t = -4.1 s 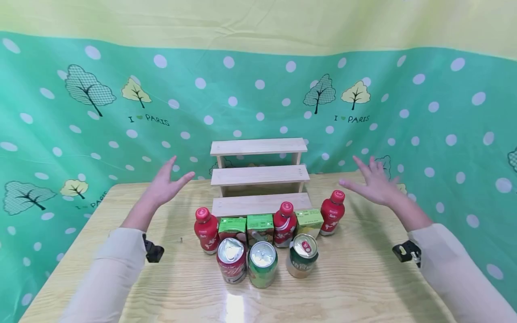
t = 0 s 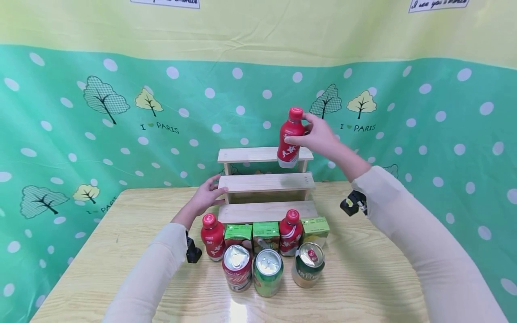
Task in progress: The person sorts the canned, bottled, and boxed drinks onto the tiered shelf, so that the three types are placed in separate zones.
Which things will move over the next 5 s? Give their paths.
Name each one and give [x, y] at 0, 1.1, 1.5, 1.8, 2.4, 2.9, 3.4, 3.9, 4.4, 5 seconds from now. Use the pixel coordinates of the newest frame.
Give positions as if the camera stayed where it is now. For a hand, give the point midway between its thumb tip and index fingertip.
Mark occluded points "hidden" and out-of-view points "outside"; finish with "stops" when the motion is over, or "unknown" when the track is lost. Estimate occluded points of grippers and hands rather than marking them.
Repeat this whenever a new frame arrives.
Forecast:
red plastic drink bottle: [291, 138] [251, 134] [247, 134] stops
right hand: [288, 125] [246, 121] [241, 122] [239, 123] [239, 121] [243, 124] [247, 125] [252, 130] [256, 139] [268, 159]

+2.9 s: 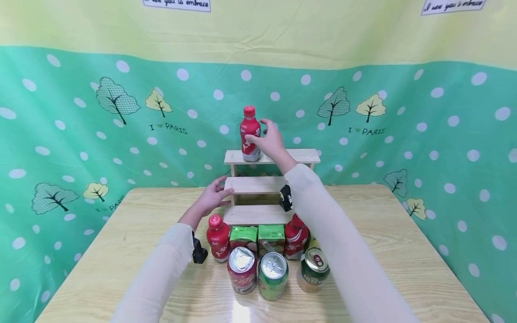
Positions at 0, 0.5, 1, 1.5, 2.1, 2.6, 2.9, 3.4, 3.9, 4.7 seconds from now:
right hand: [251, 125] [255, 127] [260, 131] [264, 141] [276, 161] [287, 180] [294, 196] [296, 221] [293, 229] [291, 235]

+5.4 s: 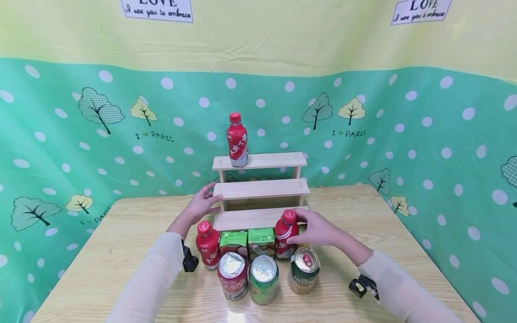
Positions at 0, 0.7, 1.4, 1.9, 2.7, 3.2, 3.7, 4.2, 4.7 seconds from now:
red plastic drink bottle: [286, 234] [288, 219] [288, 210] [288, 195] [286, 171] [280, 156] [277, 145] [271, 142] [266, 139]
right hand: [282, 230] [286, 212] [288, 203] [290, 185] [286, 160] [279, 147] [275, 134] [269, 130] [265, 127]

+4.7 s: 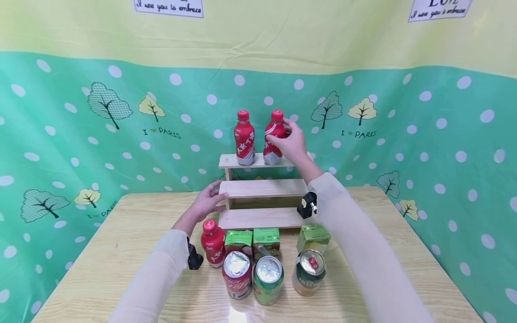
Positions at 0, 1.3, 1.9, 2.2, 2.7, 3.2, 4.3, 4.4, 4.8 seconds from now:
right hand: [273, 125] [263, 123] [263, 124] [263, 127] [270, 134] [272, 148] [226, 221] [222, 225] [209, 232]

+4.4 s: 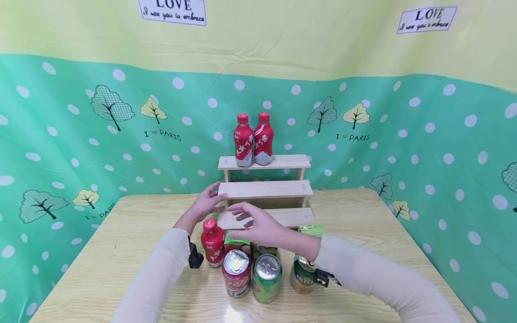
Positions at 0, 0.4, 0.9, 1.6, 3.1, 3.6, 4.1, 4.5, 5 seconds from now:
red plastic drink bottle: [213, 243] [213, 243] [213, 243] [213, 243] [207, 242] [209, 231] [219, 212] [233, 196] [254, 185]
right hand: [223, 223] [210, 230] [204, 230] [202, 236] [198, 239] [198, 225] [210, 205] [226, 190] [247, 178]

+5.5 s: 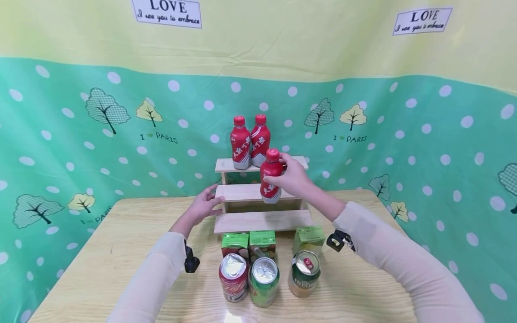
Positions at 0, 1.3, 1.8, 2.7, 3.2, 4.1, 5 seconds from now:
red plastic drink bottle: [271, 177] [288, 146] [283, 143] [281, 141] stops
right hand: [265, 166] [284, 135] [281, 130] [280, 131] [279, 129] [284, 131] [299, 158]

